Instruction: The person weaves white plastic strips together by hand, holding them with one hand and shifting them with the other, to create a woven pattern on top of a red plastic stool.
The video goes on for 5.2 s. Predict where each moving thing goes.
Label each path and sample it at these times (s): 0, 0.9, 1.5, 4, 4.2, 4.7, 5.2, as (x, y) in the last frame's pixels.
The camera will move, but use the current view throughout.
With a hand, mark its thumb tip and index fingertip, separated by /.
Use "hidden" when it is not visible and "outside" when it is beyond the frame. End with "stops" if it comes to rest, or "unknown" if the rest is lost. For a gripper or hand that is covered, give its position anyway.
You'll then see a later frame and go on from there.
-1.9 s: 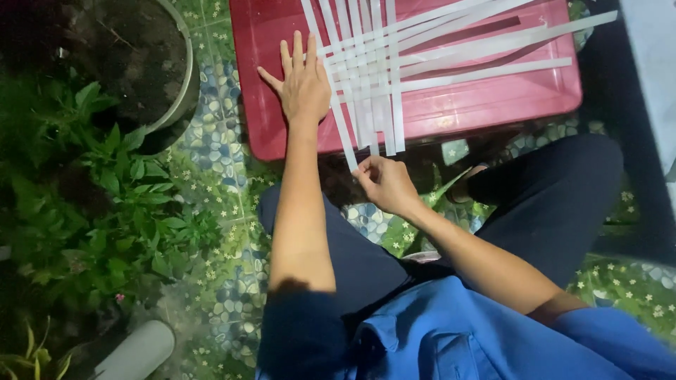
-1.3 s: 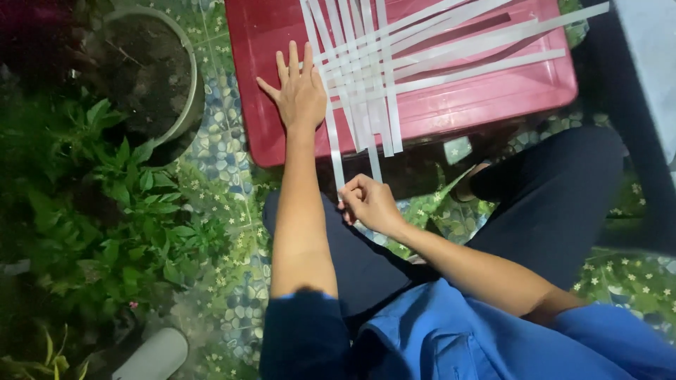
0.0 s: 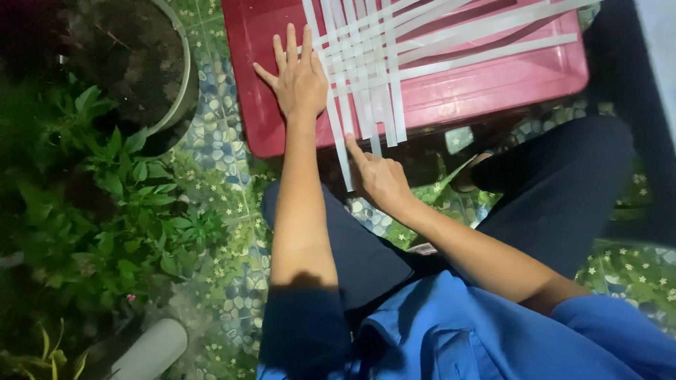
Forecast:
white plastic strip: (327, 84) (327, 84) (327, 84) (335, 96) (336, 94) (330, 93) (330, 93)
right hand: (371, 169)/(349, 135) (349, 143)/(347, 159) (344, 171)/(353, 181) (339, 110)/(317, 30) (338, 109)/(316, 31) (364, 100)/(338, 23) (363, 103)/(326, 28)

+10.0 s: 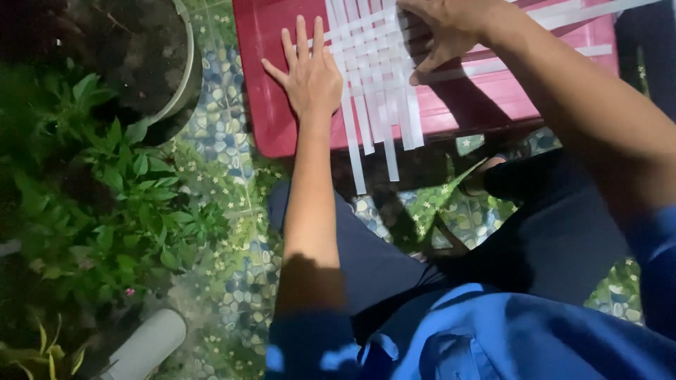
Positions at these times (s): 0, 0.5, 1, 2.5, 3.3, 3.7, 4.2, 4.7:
woven white plastic strips: (378, 53) (373, 62) (372, 64) (379, 59) (372, 62) (370, 60) stops
left hand: (325, 52)/(317, 19) (323, 54)/(316, 25) (326, 52)/(316, 22) (326, 53)/(316, 22) (415, 159)/(409, 124) (433, 165)/(407, 125) (416, 145)/(393, 112) (415, 143)/(391, 112)
right hand: (420, 81)/(394, 12) (339, 123)/(313, 26) (351, 120)/(321, 25) (391, 103)/(381, 46) (371, 104)/(353, 75) (368, 94)/(355, 72) (381, 98)/(356, 63) (383, 89)/(361, 60)

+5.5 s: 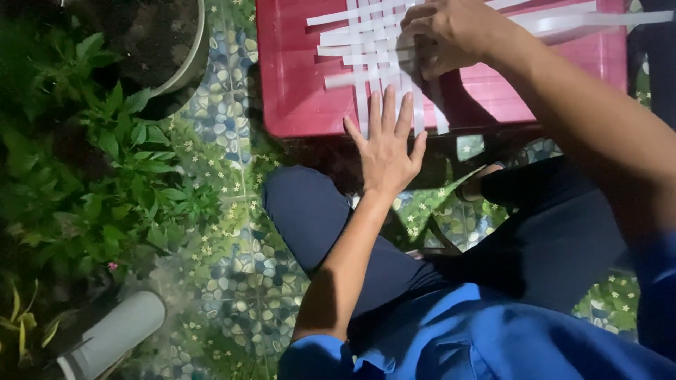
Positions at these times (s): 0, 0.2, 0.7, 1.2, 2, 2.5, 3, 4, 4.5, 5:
left hand: (426, 131)/(409, 92) (427, 130)/(410, 92) (428, 129)/(409, 91) (427, 129)/(409, 92) (429, 131)/(410, 93) (430, 132)/(409, 94) (432, 129)/(409, 91) (431, 129)/(408, 94) (431, 131)/(409, 94) (423, 136)/(407, 111)
right hand: (430, 75)/(407, 34) (428, 72)/(408, 33) (407, 72)/(401, 48) (399, 76)/(398, 53) (404, 56)/(409, 44) (402, 68)/(413, 46) (409, 60)/(412, 40) (406, 78)/(398, 47) (401, 78)/(398, 42) (382, 74)/(382, 53)

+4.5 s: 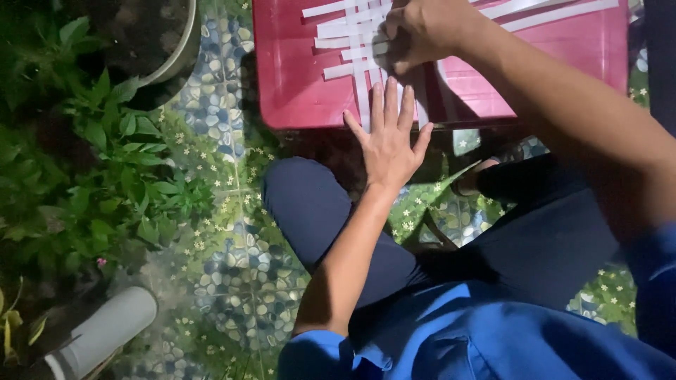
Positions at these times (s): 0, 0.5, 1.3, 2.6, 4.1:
left hand: (432, 123)/(410, 84) (423, 128)/(407, 102) (426, 124)/(407, 93) (426, 124)/(406, 93) (434, 120)/(411, 81)
right hand: (401, 68)/(398, 31) (382, 64)/(381, 42) (390, 53)/(380, 41) (404, 63)/(378, 31) (443, 68)/(419, 12)

